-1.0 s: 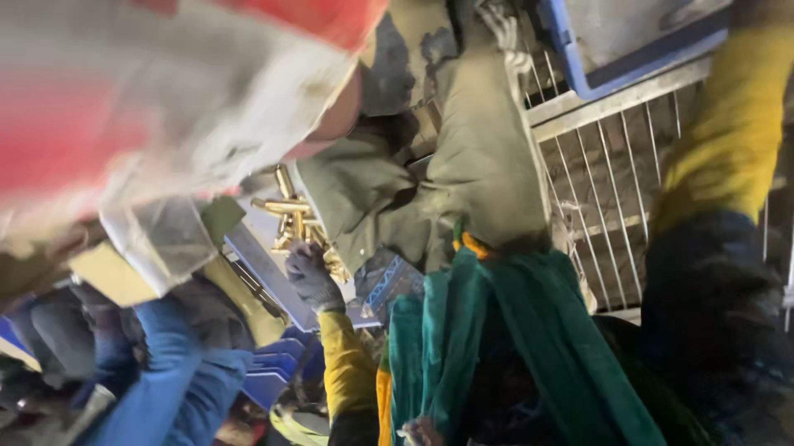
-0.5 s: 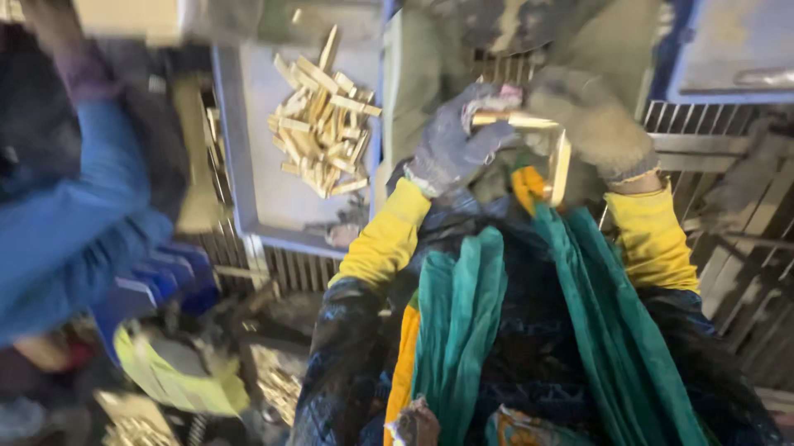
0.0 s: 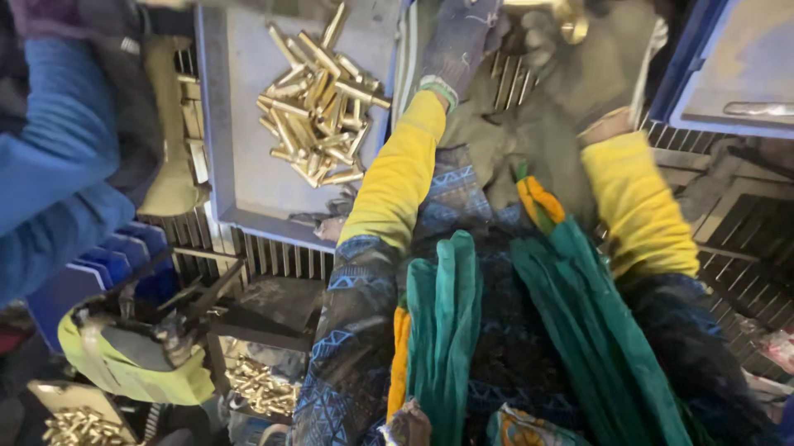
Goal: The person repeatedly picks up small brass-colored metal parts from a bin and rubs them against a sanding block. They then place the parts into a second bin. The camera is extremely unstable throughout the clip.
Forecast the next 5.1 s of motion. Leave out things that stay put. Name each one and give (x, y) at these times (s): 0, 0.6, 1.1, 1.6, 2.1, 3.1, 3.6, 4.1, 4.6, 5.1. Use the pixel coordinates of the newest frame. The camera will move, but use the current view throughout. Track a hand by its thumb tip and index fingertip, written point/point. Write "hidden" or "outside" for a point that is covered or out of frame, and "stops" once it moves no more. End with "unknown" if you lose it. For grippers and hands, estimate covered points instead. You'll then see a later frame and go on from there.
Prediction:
L-shaped brass handle: (558, 12) (555, 29) (589, 102) (588, 4) (515, 17) (590, 16) (589, 13) (567, 11) (539, 12) (631, 73)
left hand: outside/(491, 16) (502, 0)/outside (539, 128)/(531, 74) (545, 4)/(549, 1) (516, 13)/(522, 9) (551, 20)/(550, 22) (546, 12)/(552, 4) (535, 14)/(540, 8) (530, 13)/(536, 17) (550, 83)/(549, 18)
right hand: (577, 1)/(549, 8) (582, 23)/(557, 19) (575, 112)/(601, 70) (585, 7)/outside (548, 9)/outside (587, 21)/(594, 18) (582, 4)/outside (572, 18)/outside (556, 6)/outside (589, 65)/(594, 60)

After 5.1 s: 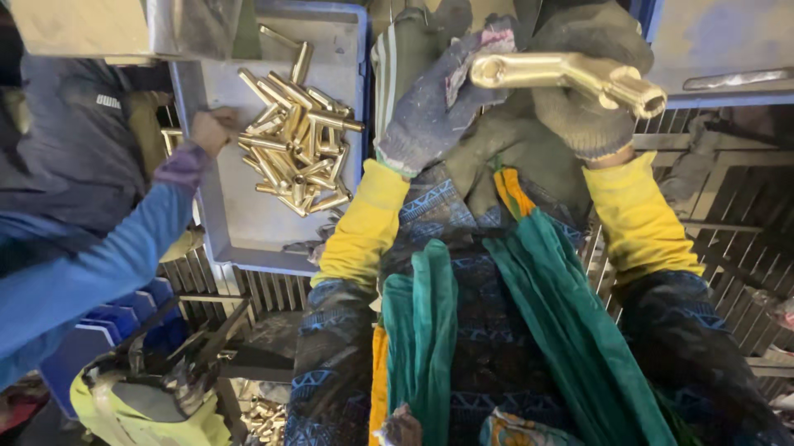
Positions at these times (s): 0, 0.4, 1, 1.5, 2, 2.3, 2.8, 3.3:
L-shaped brass handle: (573, 72) (491, 23) (511, 16) (510, 17) (541, 51) (562, 94) (527, 42) (522, 54)
left hand: (497, 91)/(486, 31) (474, 16)/(478, 22) (474, 28)/(471, 35) (471, 35)/(463, 29) (480, 61)/(481, 46) (513, 96)/(522, 70) (494, 35)/(498, 38) (483, 43)/(489, 50)
right hand: (534, 68)/(538, 63) (505, 9)/outside (506, 16)/outside (498, 25)/(515, 15) (524, 74)/(541, 15) (579, 61)/(601, 23) (548, 36)/(540, 41) (531, 31)/(525, 37)

